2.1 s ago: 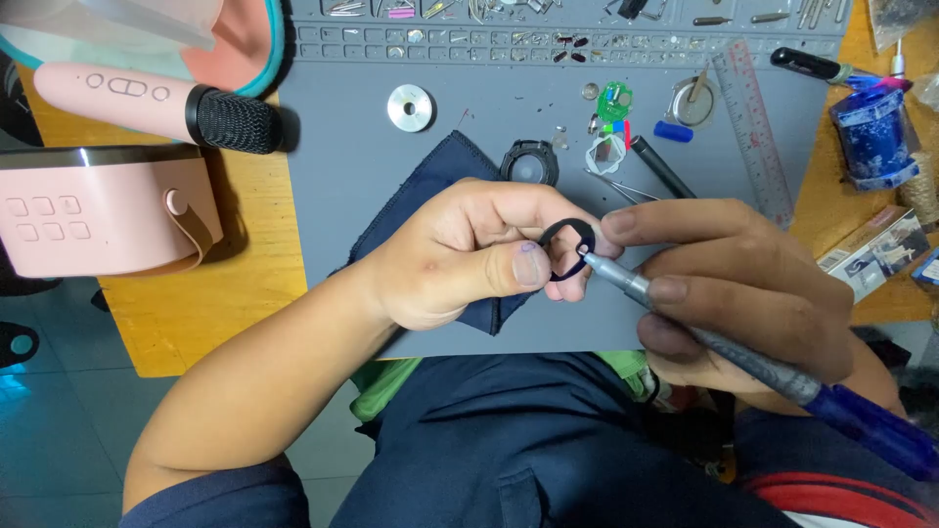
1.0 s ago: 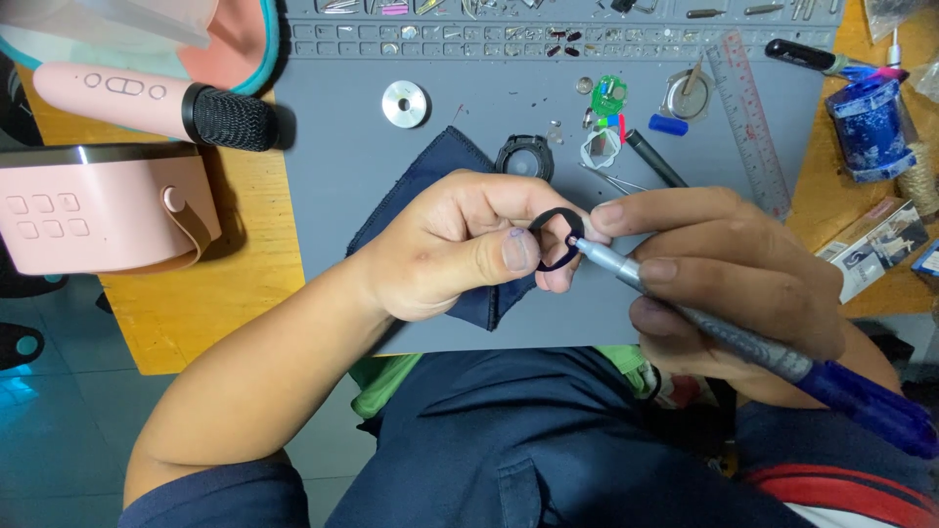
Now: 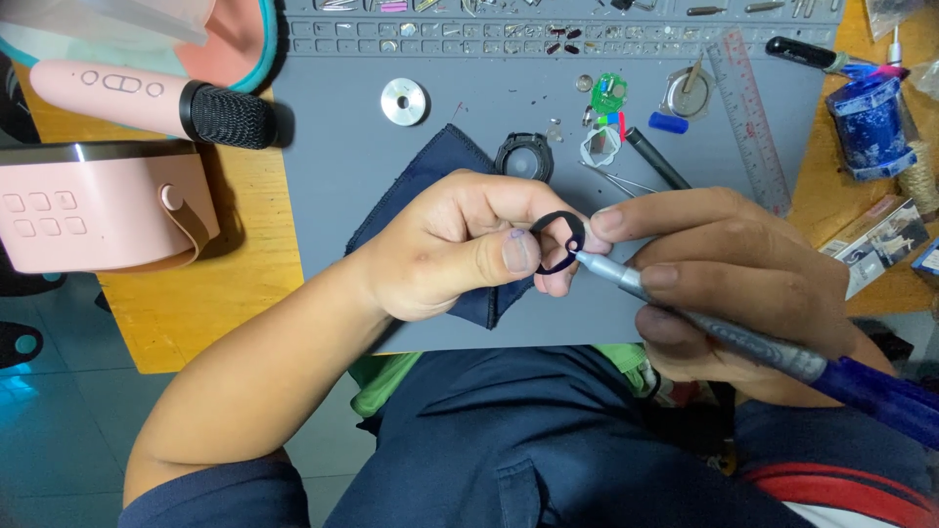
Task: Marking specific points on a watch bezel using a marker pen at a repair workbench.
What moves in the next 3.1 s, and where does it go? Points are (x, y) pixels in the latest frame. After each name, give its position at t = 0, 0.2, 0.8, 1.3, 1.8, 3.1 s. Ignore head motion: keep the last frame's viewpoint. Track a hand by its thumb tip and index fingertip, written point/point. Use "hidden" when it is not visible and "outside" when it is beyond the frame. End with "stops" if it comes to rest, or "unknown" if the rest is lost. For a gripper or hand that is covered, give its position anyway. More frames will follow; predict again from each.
silver and blue marker pen: (757, 349) (759, 349) (756, 348) (765, 338) (764, 355) (755, 373)
left hand: (535, 250)/(575, 253) (533, 253)/(580, 251) (537, 253)/(576, 256) (536, 253)/(577, 260) (529, 245)/(597, 248) (534, 244)/(592, 247)
right hand: (637, 311)/(651, 280) (646, 311)/(653, 278) (638, 310)/(650, 282) (664, 307)/(684, 276) (646, 322)/(670, 288) (644, 331)/(664, 293)

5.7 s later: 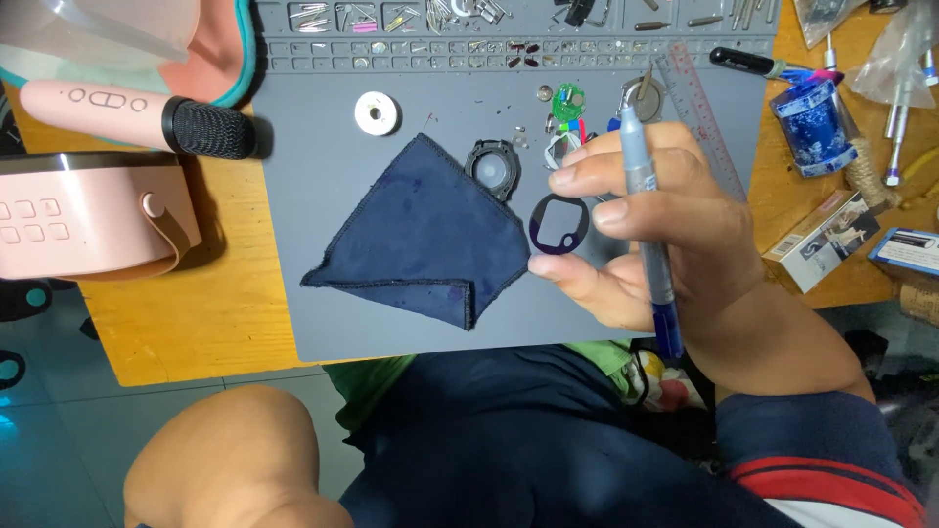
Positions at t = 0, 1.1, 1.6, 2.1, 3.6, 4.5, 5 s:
dark watch bezel ring: (559, 224) (567, 230) (576, 230) (551, 194) (529, 173) stops
silver and blue marker pen: (648, 227) (659, 233) (675, 240) (645, 211) (626, 192) (705, 260) (701, 269)
right hand: (538, 259)/(617, 218) (544, 265)/(628, 227) (559, 263)/(648, 234) (547, 227)/(607, 197) (554, 209)/(601, 168) (618, 256)/(610, 212) (603, 262)/(605, 216)

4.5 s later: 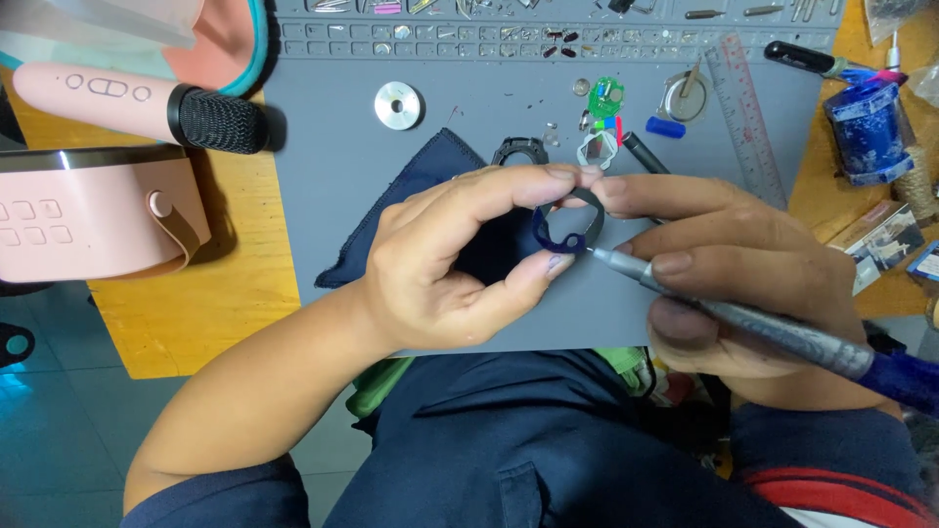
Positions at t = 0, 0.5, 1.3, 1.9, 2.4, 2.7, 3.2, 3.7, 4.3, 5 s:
silver and blue marker pen: (770, 331) (764, 339) (761, 343) (760, 336) (755, 341) (759, 342) (752, 348) (750, 351) (752, 349) (759, 342)
right hand: (667, 312)/(661, 265) (648, 314)/(656, 269) (646, 321)/(656, 274) (646, 293)/(653, 260) (646, 324)/(656, 271) (653, 328)/(660, 276) (648, 326)/(653, 281) (640, 328)/(655, 282) (647, 336)/(652, 283) (657, 324)/(661, 271)

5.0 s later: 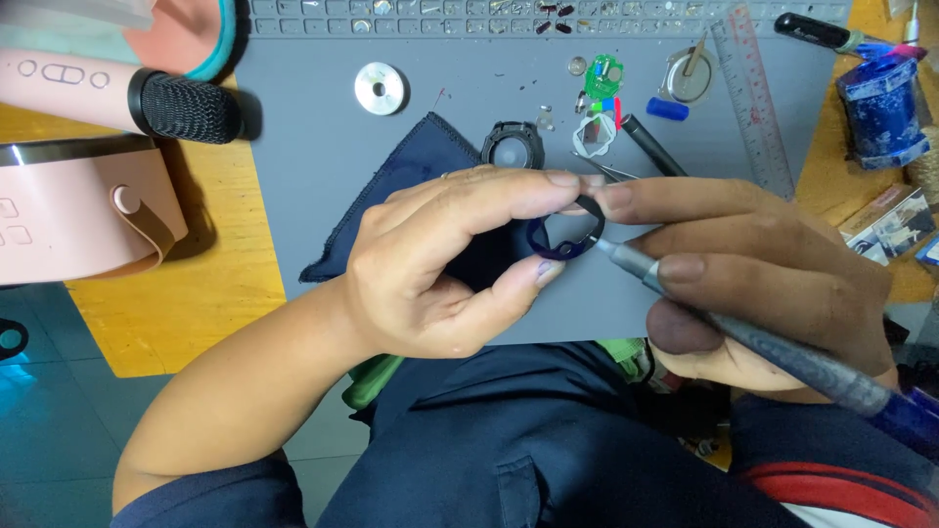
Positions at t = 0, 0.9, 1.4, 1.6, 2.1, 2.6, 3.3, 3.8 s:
silver and blue marker pen: (772, 348) (789, 377) (791, 377) (789, 380) (791, 373) (793, 374) (798, 397) (791, 399)
right hand: (659, 325)/(664, 269) (647, 334)/(659, 283) (649, 330)/(671, 292) (655, 337)/(663, 289) (656, 328)/(667, 285) (657, 327)/(668, 287) (655, 338)/(661, 303) (651, 345)/(662, 303)

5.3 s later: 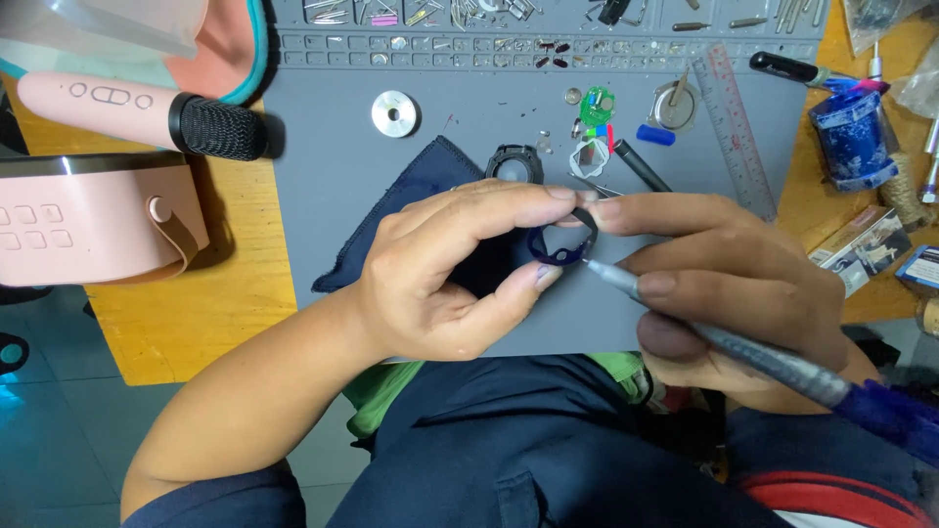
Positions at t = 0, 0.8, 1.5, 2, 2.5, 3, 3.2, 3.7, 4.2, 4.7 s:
silver and blue marker pen: (763, 359) (771, 363) (776, 354) (767, 349) (766, 350) (764, 356) (758, 360) (764, 360) (760, 251) (712, 245)
left hand: (550, 258)/(558, 200) (550, 260)/(555, 199) (546, 254)/(556, 195) (544, 254)/(556, 194) (549, 258)/(561, 197) (549, 258)/(561, 197) (550, 255)/(555, 196) (549, 259)/(556, 201) (545, 255)/(562, 187) (537, 254)/(571, 176)
right hand: (643, 324)/(649, 286) (646, 320)/(647, 286) (654, 306)/(659, 273) (647, 314)/(655, 272) (654, 327)/(657, 281) (643, 323)/(656, 283) (638, 336)/(648, 288) (643, 328)/(654, 292) (682, 256)/(717, 233) (601, 267)/(667, 239)

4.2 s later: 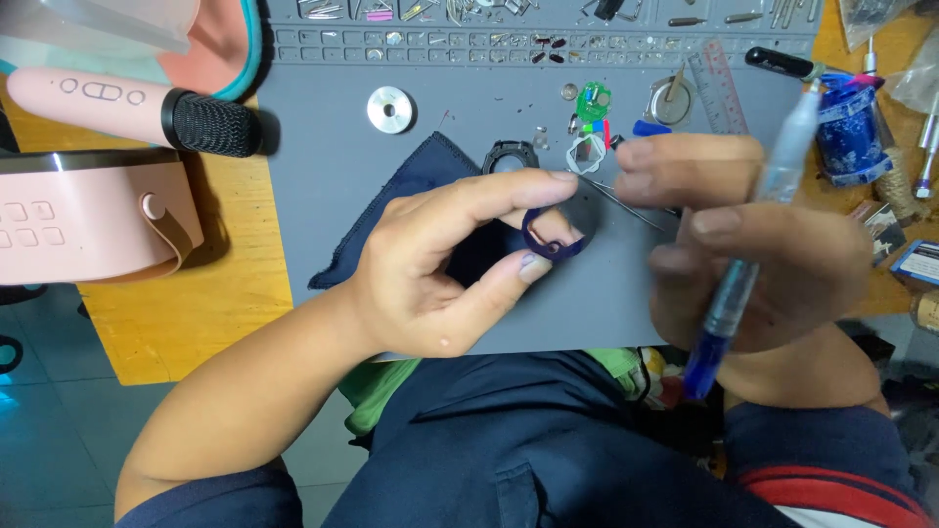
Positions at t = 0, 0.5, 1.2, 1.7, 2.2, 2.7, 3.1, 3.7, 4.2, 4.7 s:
silver and blue marker pen: (754, 242) (707, 237) (710, 243) (752, 335) (758, 348) (750, 356) (754, 350) (752, 358) (760, 346) (756, 356)
left hand: (541, 249)/(557, 180) (533, 248)/(566, 169) (558, 262)/(565, 185) (566, 265)/(545, 186) (566, 266)/(545, 186) (565, 264)/(548, 188) (567, 264)/(547, 192) stops
right hand: (677, 248)/(711, 225) (597, 260)/(662, 230) (598, 272)/(653, 239) (656, 295)/(691, 276) (641, 312)/(651, 276) (639, 329)/(631, 282) (639, 327)/(635, 273) (641, 337)/(628, 286) (642, 320)/(648, 273) (643, 335)/(637, 283)

